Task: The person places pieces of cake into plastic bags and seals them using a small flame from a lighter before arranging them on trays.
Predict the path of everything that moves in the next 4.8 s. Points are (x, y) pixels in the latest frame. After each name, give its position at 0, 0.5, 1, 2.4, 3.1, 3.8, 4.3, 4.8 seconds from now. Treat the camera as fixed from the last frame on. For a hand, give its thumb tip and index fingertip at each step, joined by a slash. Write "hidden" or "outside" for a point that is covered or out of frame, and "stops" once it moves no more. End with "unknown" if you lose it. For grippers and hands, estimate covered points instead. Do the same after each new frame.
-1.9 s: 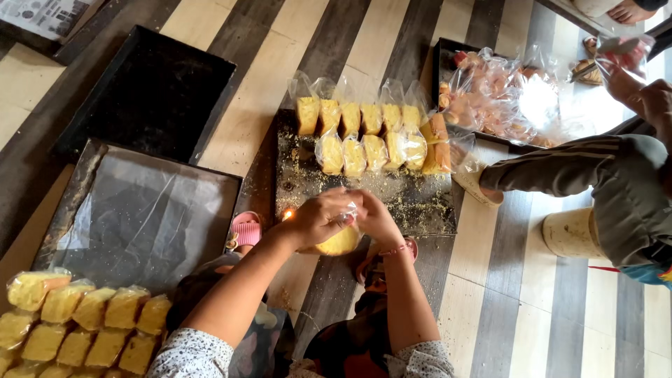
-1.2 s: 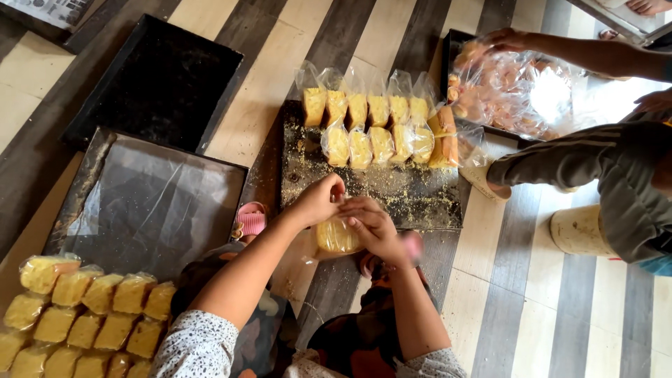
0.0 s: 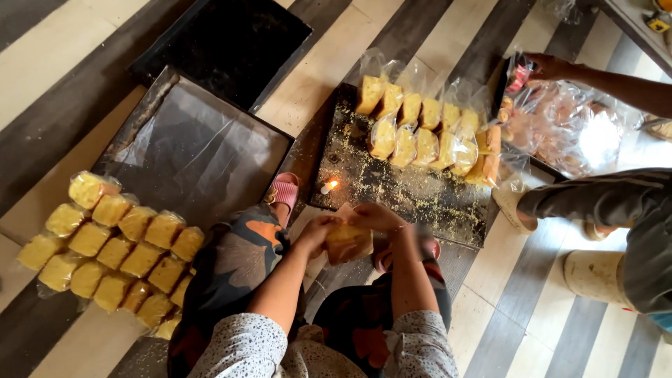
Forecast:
bagged yellow cake slice: (349, 243) (345, 231) (345, 225) (250, 177) (199, 219) stops
bagged yellow cake slice: (382, 138) (382, 138) (382, 138) (382, 138) (382, 138) (384, 157) (397, 220) (382, 210)
left hand: (340, 220)/(343, 220) (332, 214)/(334, 212) (331, 207)/(333, 207) (240, 156)/(238, 161) (194, 206)/(184, 206) (222, 164)/(222, 153) (398, 203)/(383, 204) (377, 168)/(379, 184)
right hand: (350, 221)/(350, 221) (343, 206)/(345, 206) (343, 197)/(356, 192) (450, 268)/(466, 260) (404, 180)/(410, 170) (401, 149)/(406, 164) (412, 194)/(405, 201) (403, 201)/(399, 194)

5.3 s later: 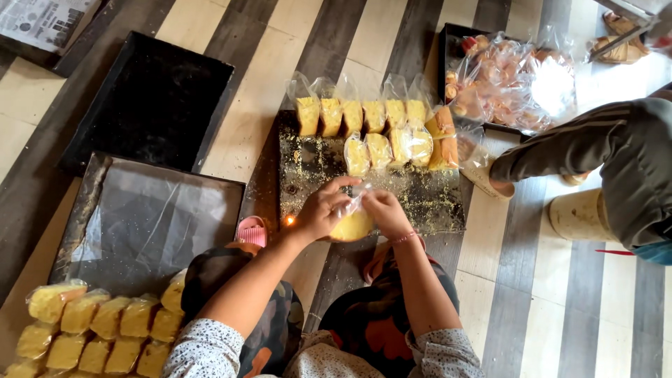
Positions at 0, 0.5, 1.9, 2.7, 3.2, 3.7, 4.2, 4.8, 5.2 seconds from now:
bagged yellow cake slice: (350, 224) (334, 230) (333, 264) (324, 255) (326, 251) (329, 254) (338, 253) (342, 276) (277, 283)
left hand: (356, 205)/(353, 209) (350, 201)/(346, 210) (317, 243)/(322, 241) (311, 241)/(314, 240) (309, 236)/(308, 239) (325, 239)/(320, 243) (355, 285)/(344, 292) (379, 322)/(369, 303) (286, 294)/(254, 268)
right hand: (365, 191)/(359, 203) (344, 220)/(342, 217) (324, 246)/(328, 243) (319, 237)/(324, 224) (326, 228)/(334, 216) (333, 231)/(344, 219) (350, 238)/(346, 228) (355, 254)/(340, 240) (392, 254)/(352, 238)

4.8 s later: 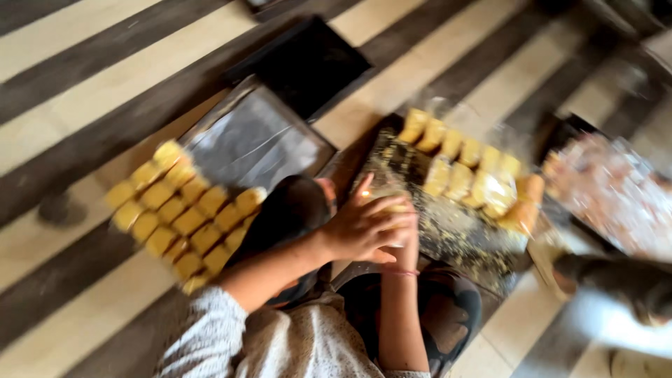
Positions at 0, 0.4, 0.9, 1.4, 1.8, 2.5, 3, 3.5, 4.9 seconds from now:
bagged yellow cake slice: (391, 208) (338, 177) (229, 194) (232, 181) stops
bagged yellow cake slice: (437, 175) (437, 175) (437, 175) (437, 175) (434, 171) (408, 211) (390, 225) (398, 211) (378, 214)
left hand: (403, 254)/(406, 226) (342, 197)/(337, 155) (245, 204)/(220, 194) (229, 208)/(215, 194) (228, 227)/(226, 205) (392, 238)/(419, 190) (392, 197)/(387, 209) (387, 169)/(397, 189) (385, 182)/(386, 180)
right hand: (404, 213)/(395, 201) (437, 224)/(409, 199) (418, 216)/(416, 210) (428, 205)/(442, 187) (435, 185)/(439, 196) (441, 199)/(424, 206) (447, 201)/(456, 188) (443, 195)/(430, 195) (397, 199)/(390, 202)

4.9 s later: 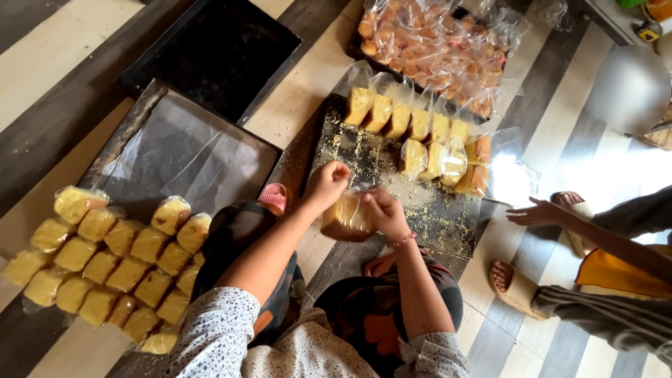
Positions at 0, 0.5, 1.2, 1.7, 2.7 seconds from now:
bagged yellow cake slice: (349, 217) (354, 233) (338, 243) (333, 239) (361, 223)
left hand: (348, 178)/(348, 175) (353, 212)/(353, 212) (326, 223)/(325, 227) (320, 222)/(321, 223) (367, 217)/(358, 219)
right hand: (365, 197)/(357, 200) (362, 191)/(363, 193) (337, 221)/(337, 220) (332, 217)/(338, 216) (379, 208)/(358, 198)

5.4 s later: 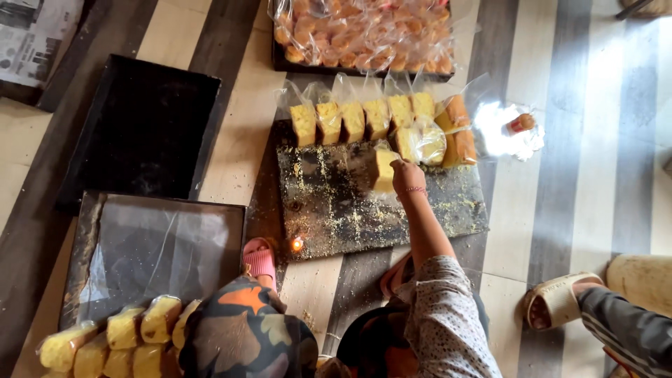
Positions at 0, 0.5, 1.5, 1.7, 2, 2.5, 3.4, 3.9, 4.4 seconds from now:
bagged yellow cake slice: (386, 170) (355, 269) (355, 269) (348, 268) (337, 280) (346, 284) (349, 286) (343, 278) (342, 268)
right hand: (396, 167)/(391, 167) (377, 222)/(372, 215) (370, 214)/(368, 214) (363, 223)/(361, 218) (352, 248)/(345, 240) (349, 239)/(348, 238) (351, 257)/(350, 253) (348, 247)/(348, 246) (356, 227)/(359, 226)

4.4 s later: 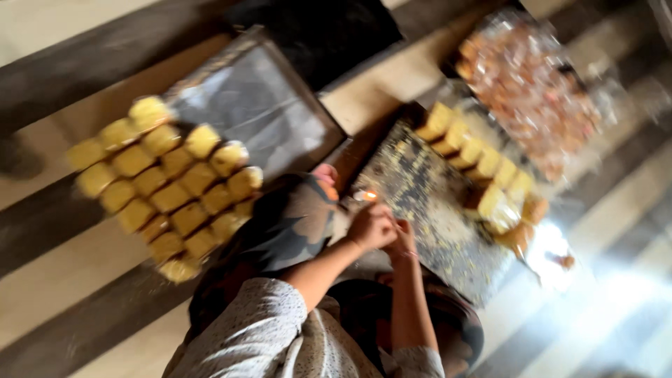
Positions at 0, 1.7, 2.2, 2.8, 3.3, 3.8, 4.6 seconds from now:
bagged yellow cake slice: (386, 229) (190, 121) stops
bagged yellow cake slice: (434, 122) (434, 122) (444, 190) (407, 249) (398, 253) (389, 242) (345, 250)
left hand: (393, 231)/(387, 231) (167, 175)/(150, 162) (315, 153)/(320, 138) (417, 223)/(411, 230) (419, 238)/(410, 246) (402, 217)/(399, 215) (344, 223)/(342, 225)
right hand: (391, 219)/(392, 221) (441, 150)/(455, 134) (459, 182)/(462, 186) (425, 249)/(442, 228) (407, 237)/(415, 230) (404, 236)/(399, 233) (350, 232)/(349, 228)

